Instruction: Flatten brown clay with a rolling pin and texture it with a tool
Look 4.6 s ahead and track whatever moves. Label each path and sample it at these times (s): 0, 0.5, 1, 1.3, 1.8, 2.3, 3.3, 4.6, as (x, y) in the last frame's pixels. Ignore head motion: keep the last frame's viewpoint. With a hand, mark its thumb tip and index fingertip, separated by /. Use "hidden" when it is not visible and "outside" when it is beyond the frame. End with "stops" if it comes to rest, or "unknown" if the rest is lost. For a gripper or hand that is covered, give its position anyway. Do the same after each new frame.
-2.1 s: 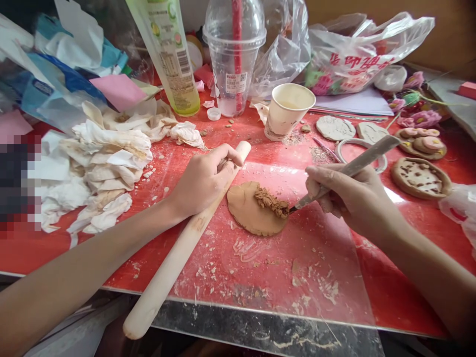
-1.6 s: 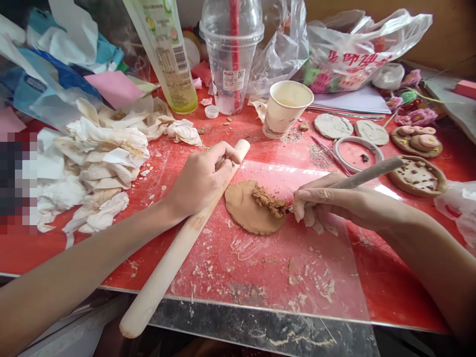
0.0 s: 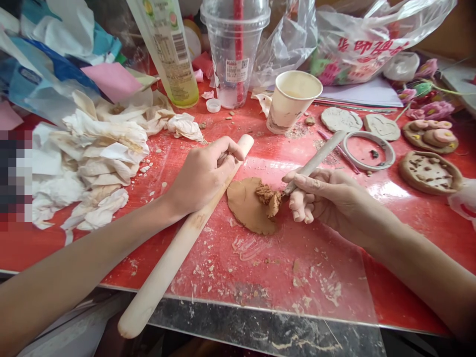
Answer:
grey clay sculpting tool: (312, 165) (308, 162) (378, 125) (330, 154) (340, 155) (328, 165) (318, 173) (326, 169)
right hand: (290, 181)/(289, 195) (288, 172)/(302, 195) (331, 139)/(339, 159) (297, 168)/(300, 180) (313, 158)/(308, 177) (296, 168)/(307, 187) (298, 171)/(315, 185) (300, 165)/(316, 182)

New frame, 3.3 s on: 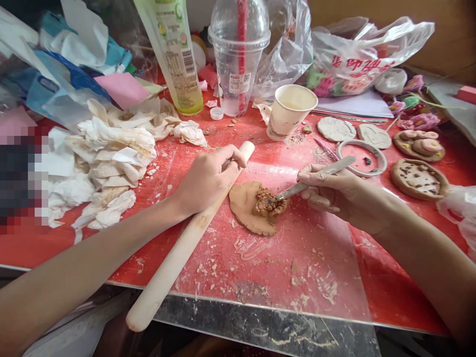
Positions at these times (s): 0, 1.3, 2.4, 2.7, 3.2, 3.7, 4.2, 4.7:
grey clay sculpting tool: (315, 178) (321, 175) (304, 176) (304, 175) (310, 170) (308, 174) (304, 177) (366, 188)
right hand: (297, 176)/(312, 189) (298, 171)/(313, 187) (298, 170)/(303, 189) (298, 165)/(304, 188) (306, 161)/(311, 182) (309, 160)/(314, 179) (299, 169)/(317, 194) (356, 190)/(348, 190)

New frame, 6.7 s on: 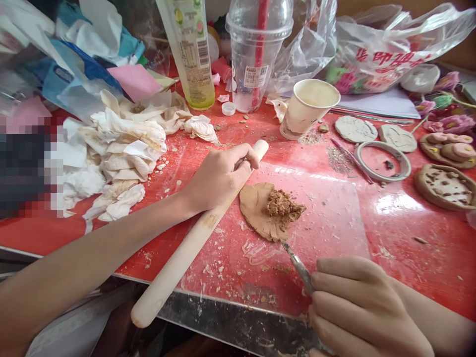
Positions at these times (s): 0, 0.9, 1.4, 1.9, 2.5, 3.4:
grey clay sculpting tool: (320, 302) (305, 300) (345, 290) (368, 197) (346, 269) (315, 256)
right hand: (307, 326)/(327, 342) (271, 297)/(291, 302) (290, 253)/(304, 276) (342, 173)/(369, 210) (308, 267)/(312, 268) (290, 247)/(302, 252)

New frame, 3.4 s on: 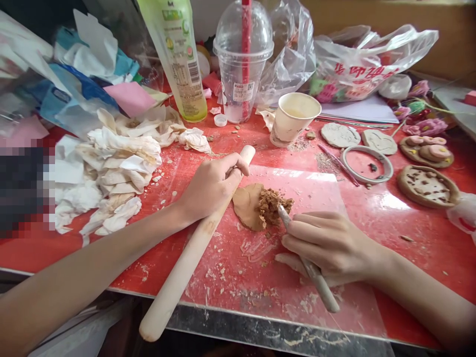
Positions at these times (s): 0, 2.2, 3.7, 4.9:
grey clay sculpting tool: (306, 260) hidden (324, 182) (339, 181)

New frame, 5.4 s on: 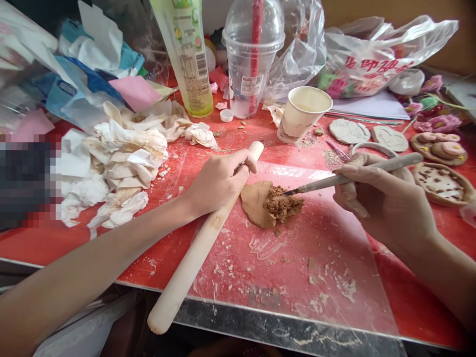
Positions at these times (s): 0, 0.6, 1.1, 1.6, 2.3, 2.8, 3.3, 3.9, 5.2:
grey clay sculpting tool: (353, 176) (341, 180) (348, 177) (354, 176) (359, 172) (357, 172) (332, 179) (332, 183) (351, 169)
right hand: (338, 170)/(352, 183) (332, 174)/(345, 187) (338, 171)/(350, 182) (344, 170)/(355, 184) (346, 167)/(358, 181) (343, 166)/(356, 180) (328, 172)/(337, 188) (328, 172)/(336, 185) (337, 165)/(343, 177)

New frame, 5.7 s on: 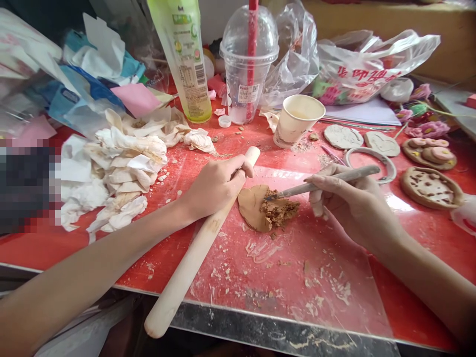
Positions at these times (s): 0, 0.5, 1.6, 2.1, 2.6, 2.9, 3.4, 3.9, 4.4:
grey clay sculpting tool: (322, 184) (342, 179) (337, 186) (332, 187) (347, 185) (346, 184) (355, 190) (347, 198) (349, 198)
right hand: (319, 174)/(327, 186) (326, 174)/(333, 188) (324, 178)/(331, 190) (323, 181)/(330, 192) (327, 179)/(336, 192) (327, 180)/(338, 193) (332, 183)/(343, 194) (323, 191)/(331, 202) (328, 186)/(341, 201)

